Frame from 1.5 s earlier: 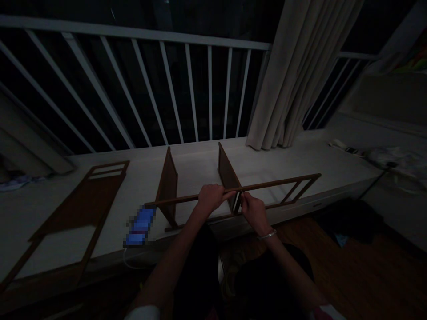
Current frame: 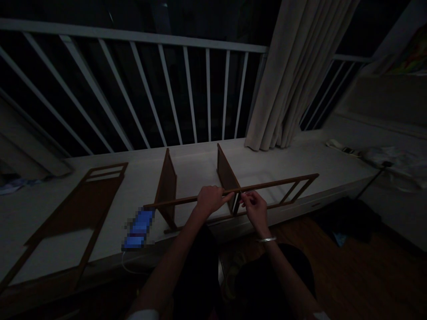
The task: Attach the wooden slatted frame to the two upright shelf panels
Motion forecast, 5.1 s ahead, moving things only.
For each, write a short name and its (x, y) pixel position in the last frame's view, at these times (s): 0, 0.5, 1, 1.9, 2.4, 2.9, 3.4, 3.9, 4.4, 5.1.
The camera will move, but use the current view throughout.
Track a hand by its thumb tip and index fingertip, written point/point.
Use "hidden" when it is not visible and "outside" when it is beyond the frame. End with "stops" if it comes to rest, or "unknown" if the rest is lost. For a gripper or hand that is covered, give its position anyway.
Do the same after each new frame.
left hand: (233, 194)/(220, 195) (232, 198)/(225, 192) (240, 190)/(243, 177) (234, 195)/(240, 179) (235, 193)/(241, 178) (236, 192)/(242, 178) (233, 198)/(241, 177) (230, 204)/(241, 176) (237, 185)/(242, 179) (237, 185)/(242, 178)
right hand: (245, 195)/(244, 198) (245, 196)/(245, 193) (246, 198)/(249, 187) (242, 195)/(240, 189) (243, 192)/(244, 193) (240, 190)/(236, 192) (240, 192)/(234, 197) (236, 195)/(232, 200) (239, 198)/(234, 201) (246, 199)/(244, 199)

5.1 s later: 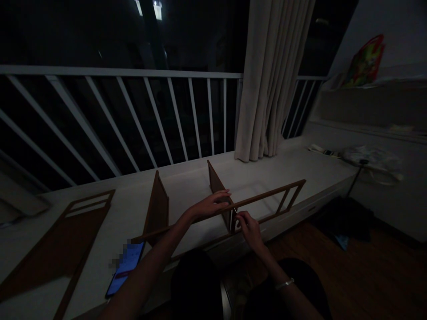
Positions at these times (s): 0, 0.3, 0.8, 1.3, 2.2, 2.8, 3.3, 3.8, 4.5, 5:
small metal hex key: (236, 212) (236, 213) (241, 209) (233, 205) (228, 212) (232, 211) (232, 213) (237, 213) (242, 212) (237, 212)
right hand: (240, 218)/(237, 217) (240, 216)/(237, 222) (245, 208)/(246, 209) (236, 210)/(233, 203) (226, 219)/(223, 214) (234, 219)/(232, 216) (234, 217)/(234, 216) (239, 215)/(241, 214) (241, 213)/(245, 209) (241, 214)/(242, 214)

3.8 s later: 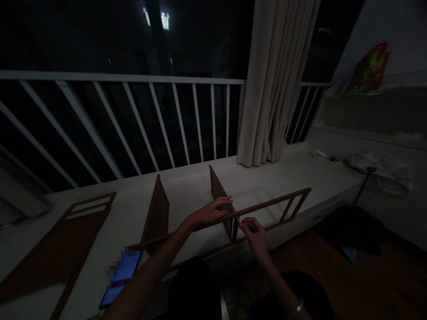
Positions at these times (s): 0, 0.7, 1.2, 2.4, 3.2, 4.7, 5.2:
right hand: (242, 225)/(244, 223) (245, 224)/(249, 218) (245, 225)/(245, 224) (243, 225)/(240, 215) (240, 222)/(235, 218) (239, 223)/(238, 212) (239, 223)/(238, 212)

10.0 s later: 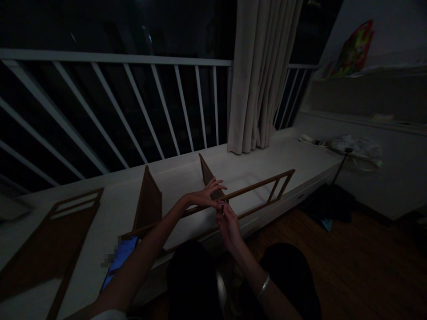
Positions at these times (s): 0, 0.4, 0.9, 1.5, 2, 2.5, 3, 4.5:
small metal hex key: (223, 203) (224, 205) (225, 205) (227, 204) (230, 205) (233, 200) (231, 199) (225, 203)
left hand: (221, 209)/(227, 191) (222, 200)/(227, 193) (221, 201)/(227, 186) (222, 201)/(225, 187) (222, 202)/(226, 187) (222, 202)/(226, 188) (223, 201)/(227, 187) (223, 196)/(225, 189)
right hand: (227, 206)/(222, 204) (228, 205)/(223, 205) (228, 208)/(221, 209) (229, 209)/(225, 211) (234, 205)/(236, 205) (236, 201)/(239, 196) (233, 201)/(232, 200) (231, 202)/(230, 204)

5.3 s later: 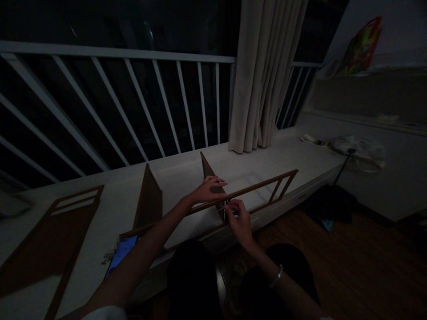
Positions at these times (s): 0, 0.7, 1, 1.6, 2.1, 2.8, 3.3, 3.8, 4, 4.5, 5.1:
right hand: (228, 207)/(230, 205) (229, 205)/(224, 205) (230, 207)/(224, 208) (234, 206)/(236, 207) (237, 204)/(240, 202) (235, 204)/(239, 201) (236, 206)/(241, 208) (234, 206)/(233, 206) (233, 206)/(231, 203) (230, 205)/(229, 201) (231, 203)/(228, 204)

